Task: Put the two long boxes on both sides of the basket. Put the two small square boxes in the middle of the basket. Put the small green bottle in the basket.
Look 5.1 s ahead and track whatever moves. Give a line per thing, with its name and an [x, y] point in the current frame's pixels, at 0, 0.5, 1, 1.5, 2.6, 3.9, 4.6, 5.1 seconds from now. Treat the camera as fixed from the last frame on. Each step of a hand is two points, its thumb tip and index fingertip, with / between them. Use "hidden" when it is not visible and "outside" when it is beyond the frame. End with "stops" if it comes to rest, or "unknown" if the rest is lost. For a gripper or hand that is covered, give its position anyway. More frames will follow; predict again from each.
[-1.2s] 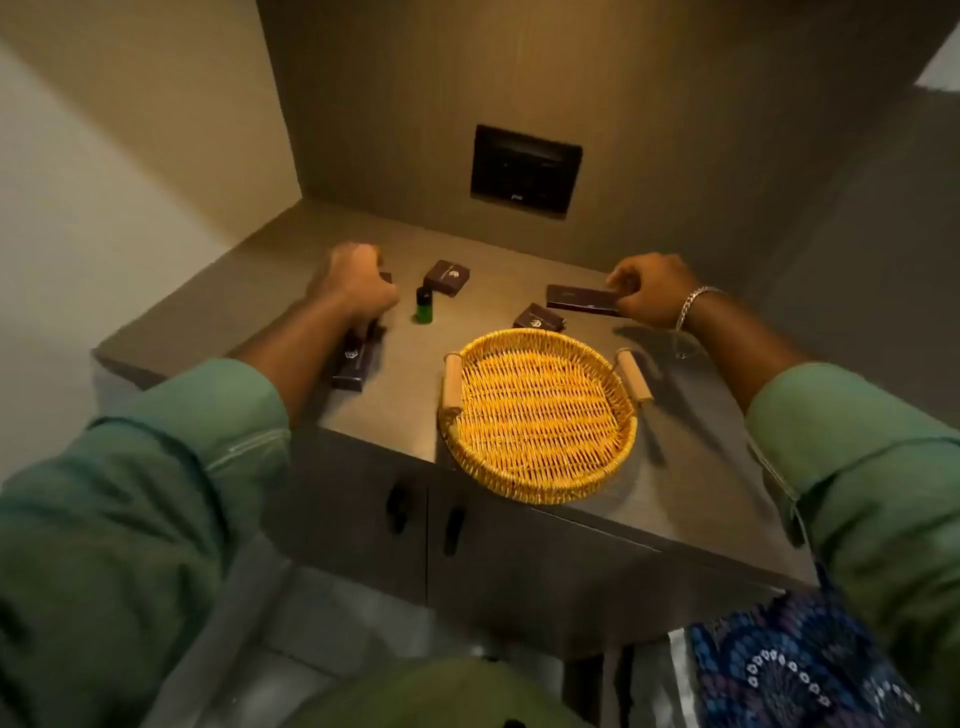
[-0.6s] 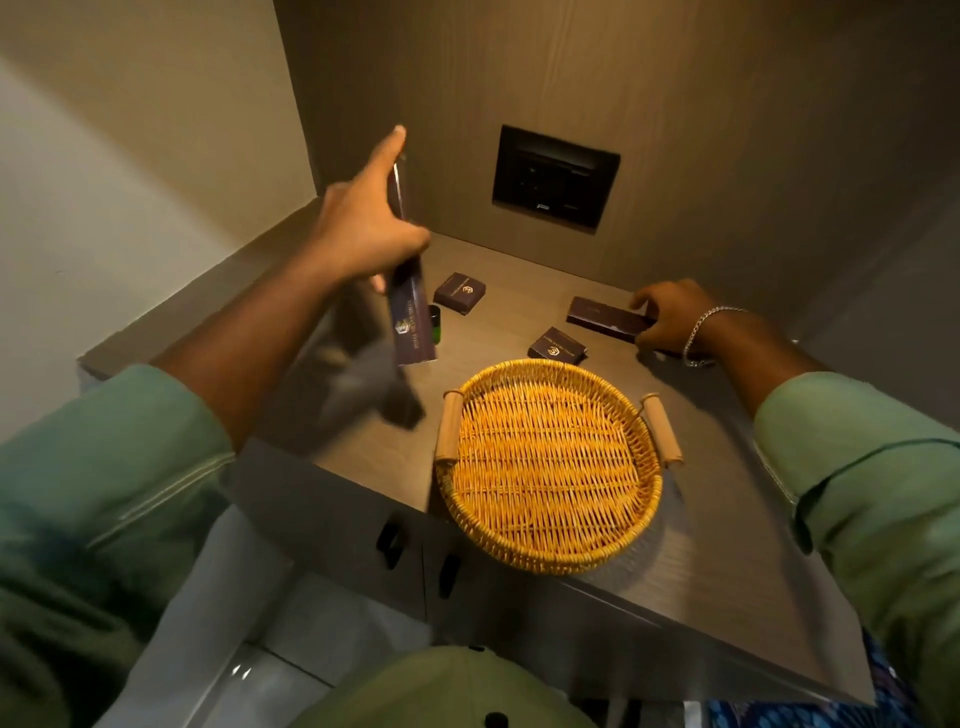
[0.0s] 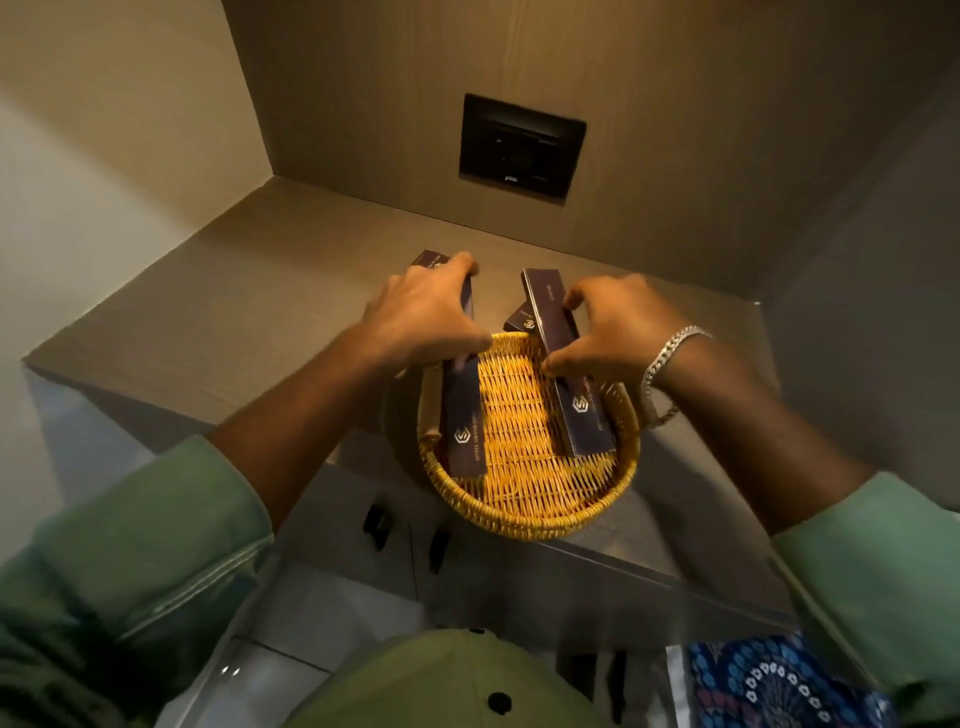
long dark brown box: [566, 360] [571, 391] stops
small square brown box: [434, 269] [434, 269] [450, 268] [466, 200] hidden [529, 420] stops
small square brown box: [522, 318] [522, 318] [519, 313] [512, 283] [534, 479] stops
small green bottle: [405, 303] [405, 303] [405, 303] [405, 303] [405, 303] [396, 283] [516, 370] [522, 367]
left hand: [489, 340]/[474, 265] [478, 267]/[442, 236] [456, 284]/[452, 258] [485, 222]/[473, 193] [557, 428]/[526, 391] [432, 410]/[425, 403] [435, 407]/[434, 387] [439, 397]/[434, 376]
right hand: [541, 367]/[558, 319] [543, 365]/[572, 339] [509, 331]/[529, 296] [505, 300]/[526, 275] [506, 479]/[544, 459] [396, 272]/[399, 259] [515, 376]/[497, 353] [625, 377]/[635, 364]

